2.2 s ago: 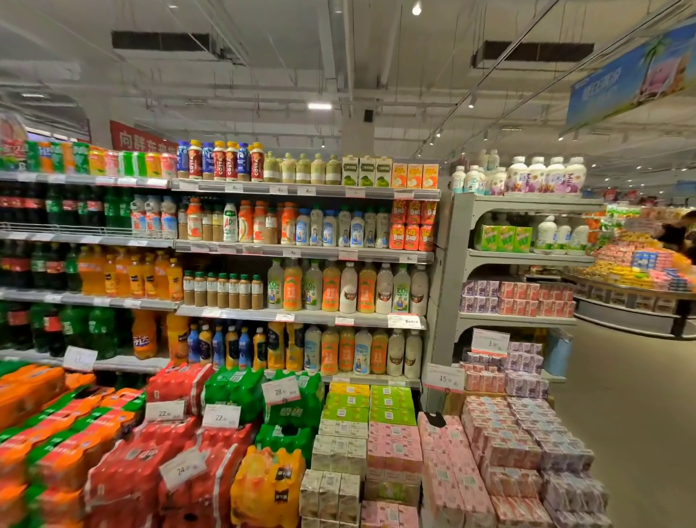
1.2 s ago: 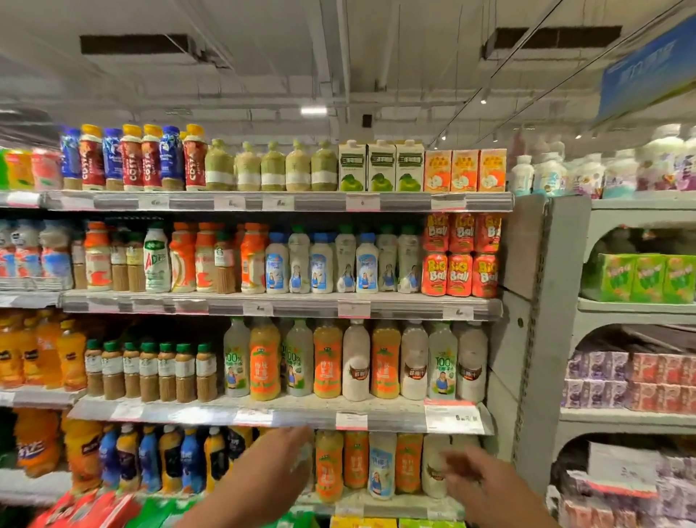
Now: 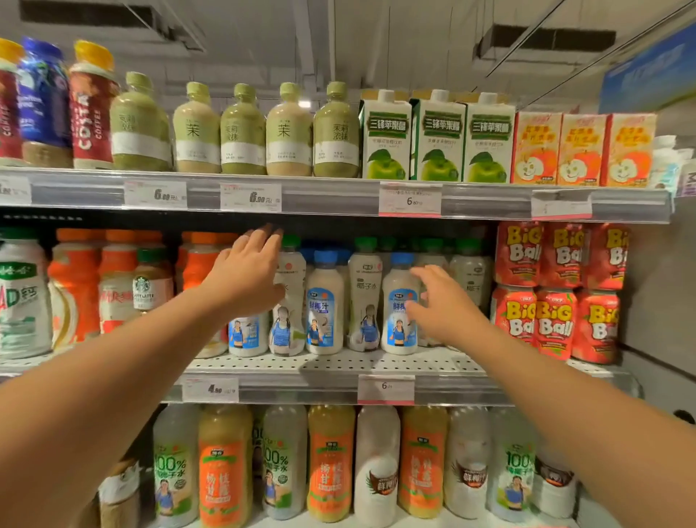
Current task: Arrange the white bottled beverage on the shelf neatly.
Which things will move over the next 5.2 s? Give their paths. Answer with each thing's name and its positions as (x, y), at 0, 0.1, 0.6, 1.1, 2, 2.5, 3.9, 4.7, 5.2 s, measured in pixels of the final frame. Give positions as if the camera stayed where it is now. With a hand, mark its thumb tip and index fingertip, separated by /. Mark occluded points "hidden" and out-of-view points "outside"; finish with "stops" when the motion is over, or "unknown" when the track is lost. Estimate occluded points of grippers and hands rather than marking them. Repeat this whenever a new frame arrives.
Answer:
small green-capped coconut water bottle: (288, 299) (288, 299) (289, 299) (292, 301) (90, 400) (106, 418) (471, 318) (405, 296) (397, 293)
small blue-capped white bottle: (400, 305) (400, 305) (400, 306) (410, 308) (283, 308) (293, 308) (287, 306) stops
left hand: (284, 285)/(278, 223) (288, 279)/(279, 218) (300, 266)/(287, 225) (313, 286)/(298, 244) (145, 360)/(113, 291) (151, 373)/(126, 319) (374, 395)/(362, 342) (356, 380)/(359, 351) (356, 381)/(359, 350)
right hand: (407, 299)/(409, 266) (403, 280)/(407, 245) (390, 271)/(395, 248) (404, 272)/(422, 256) (260, 261)/(287, 246) (273, 257)/(300, 244) (458, 343)/(475, 305) (392, 328)/(415, 307) (388, 322)/(409, 325)

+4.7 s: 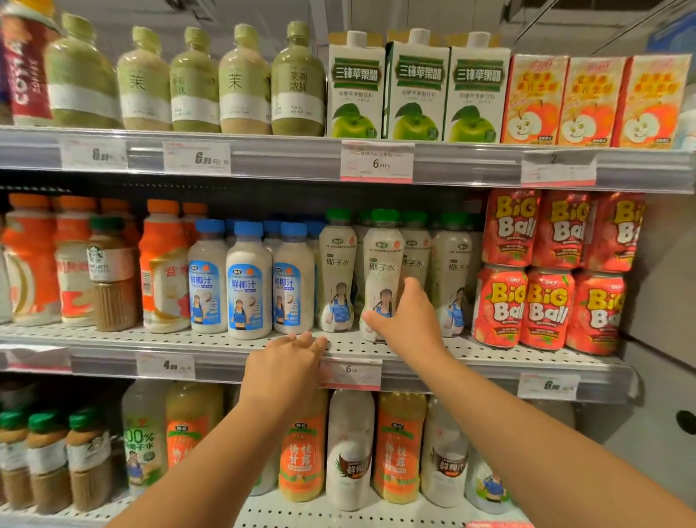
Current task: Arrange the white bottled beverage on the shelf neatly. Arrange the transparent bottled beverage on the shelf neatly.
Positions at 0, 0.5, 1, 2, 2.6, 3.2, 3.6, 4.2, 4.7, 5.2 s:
large white bottle with brown label: (350, 449) (350, 449) (350, 449) (350, 449) (350, 449) (354, 446) (356, 448) (361, 452) (350, 499) (353, 506)
large transparent green-capped bottle: (489, 479) (489, 479) (489, 479) (489, 479) (489, 479) (499, 450) (497, 447) (514, 457) (537, 477) outside
left hand: (320, 362)/(326, 332) (320, 364)/(327, 331) (316, 360)/(327, 324) (331, 404)/(330, 361) (413, 466)/(412, 430) (364, 390)/(356, 395) unknown
right hand: (364, 308)/(392, 286) (363, 302)/(384, 306) (362, 303)/(384, 308) (514, 429)/(498, 372) (543, 467)/(507, 417) (510, 421)/(527, 438) (489, 398)/(505, 390) (506, 421)/(522, 431) (533, 451)/(538, 447) outside

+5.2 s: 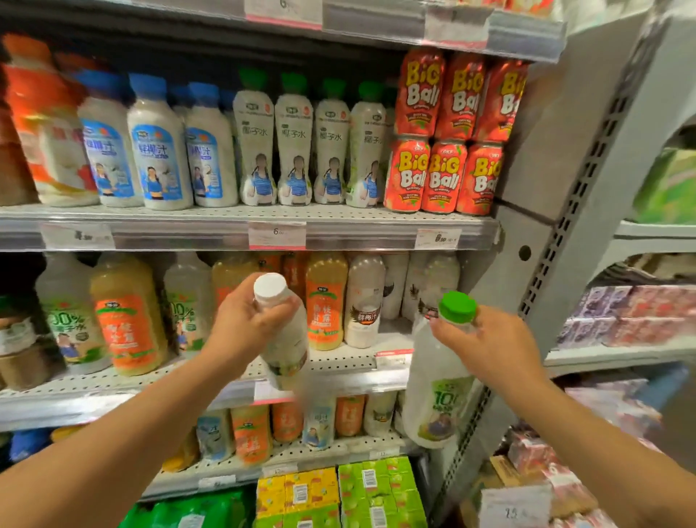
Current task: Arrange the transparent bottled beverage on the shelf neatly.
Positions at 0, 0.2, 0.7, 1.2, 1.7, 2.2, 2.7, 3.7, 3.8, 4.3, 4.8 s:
large white bottle with brown label: (282, 332) (336, 332) (425, 315) (418, 306) (411, 311) (406, 304) (402, 298) stops
large transparent green-capped bottle: (440, 372) (472, 449) (563, 448) (570, 407) (545, 398) (526, 389) (516, 409) (208, 429) (199, 417) (128, 416) outside
left hand: (298, 296)/(287, 285) (355, 296)/(343, 282) (444, 287)/(435, 277) (432, 270)/(419, 282) (431, 293)/(411, 287) (421, 283)/(405, 282) (452, 346)/(445, 324) (233, 449)/(214, 368) (216, 438)/(197, 361) (132, 431)/(98, 331) outside/(13, 304)
right hand: (434, 319)/(459, 340) (458, 380)/(480, 398) (545, 397)/(540, 393) (557, 393)/(550, 376) (543, 379)/(540, 369) (513, 381)/(513, 376) (497, 374)/(497, 370) (179, 422)/(219, 358) (163, 441)/(212, 352) (98, 418)/(142, 359) (80, 310)/(103, 304)

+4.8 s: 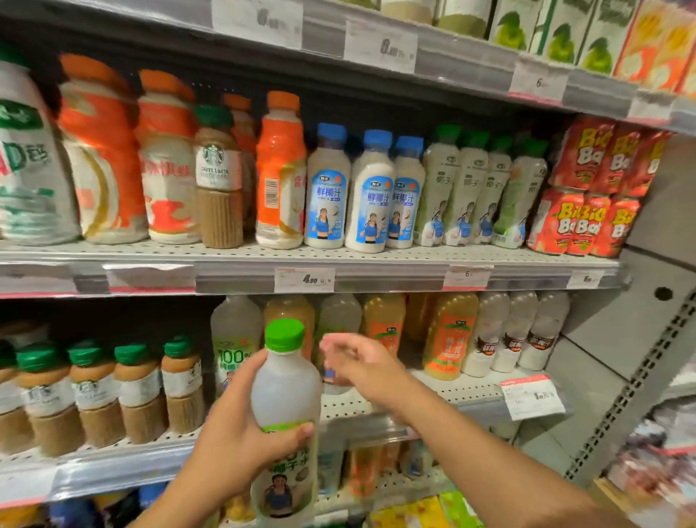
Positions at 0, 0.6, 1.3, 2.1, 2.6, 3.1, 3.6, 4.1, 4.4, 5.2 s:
large transparent green-capped bottle: (285, 422) (214, 403) (251, 406) (391, 399) (407, 394) (393, 405) (389, 407) (403, 404) (398, 402) (363, 417)
yellow bottle with orange label: (291, 311) (285, 358) (317, 342) (456, 355) (447, 358) (437, 356) (439, 350) (437, 345) (422, 336) (419, 335)
left hand: (316, 439)/(288, 355) (251, 420)/(227, 345) (282, 433)/(263, 346) (390, 410)/(356, 352) (396, 408)/(377, 351) (393, 419)/(352, 355) (388, 420)/(352, 357) (402, 420)/(363, 358) (398, 418)/(354, 359) (368, 423)/(329, 364)
right hand: (318, 356)/(319, 347) (268, 301)/(302, 295) (309, 316)/(324, 308) (447, 316)/(455, 309) (423, 321)/(429, 306) (413, 302)/(428, 314) (430, 296)/(436, 303) (415, 368)/(442, 361) (402, 357)/(428, 354) (355, 468)/(349, 399)

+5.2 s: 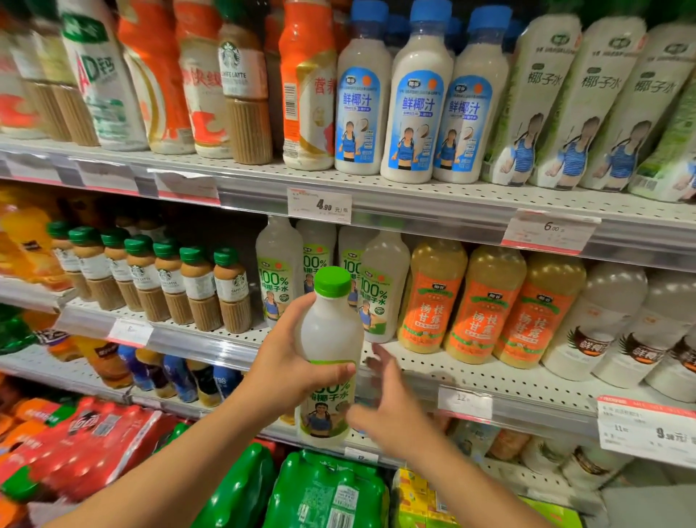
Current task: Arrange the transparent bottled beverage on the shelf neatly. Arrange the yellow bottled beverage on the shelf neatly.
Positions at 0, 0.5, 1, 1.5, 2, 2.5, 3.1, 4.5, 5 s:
large transparent green-capped bottle: (328, 357) (305, 309) (319, 292) (327, 292) (328, 279) stops
yellow bottle with orange label: (401, 427) (401, 427) (401, 427) (401, 427) (401, 427) (401, 427) (401, 427) (410, 416) (411, 445)
left hand: (355, 370)/(330, 299) (263, 279)/(261, 217) (255, 211)/(259, 165) (265, 206)/(263, 166) (267, 207)/(267, 167) (262, 210)/(261, 164) (334, 393)/(361, 354) (423, 425)/(424, 409) (428, 455)/(421, 426)
right hand: (336, 409)/(362, 344) (286, 324)/(310, 301) (295, 312)/(342, 295) (305, 327)/(340, 313) (310, 314)/(339, 306) (442, 420)/(432, 371) (488, 442)/(478, 382) (491, 441)/(480, 385) outside/(488, 467)

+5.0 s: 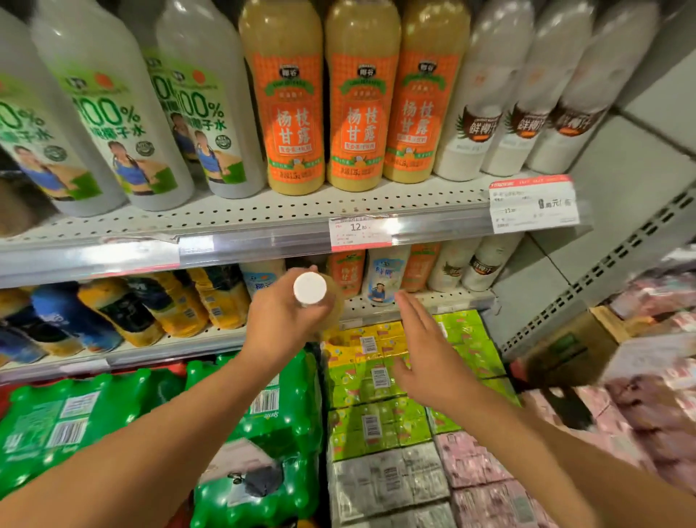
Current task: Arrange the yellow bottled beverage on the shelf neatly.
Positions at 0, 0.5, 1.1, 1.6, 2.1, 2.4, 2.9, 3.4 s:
yellow bottle with orange label: (319, 303) (401, 428) (474, 374) (487, 348) (493, 367) (493, 383) (479, 371) (431, 345)
large blue-capped white bottle: (384, 275) (384, 275) (384, 275) (385, 265) (384, 267) (366, 277) (350, 319) (313, 357)
left hand: (330, 298)/(317, 272) (439, 370)/(416, 366) (472, 304)/(454, 297) (417, 255)/(400, 260) (415, 262)/(391, 255) (401, 277)/(354, 269) (386, 336)/(335, 309) (348, 384)/(295, 342)
right hand: (392, 356)/(394, 287) (353, 482)/(414, 383) (471, 386)/(503, 356) (484, 359)/(518, 328) (487, 382)/(519, 347) (482, 400)/(507, 362) (465, 395)/(496, 351) (416, 378)/(443, 330)

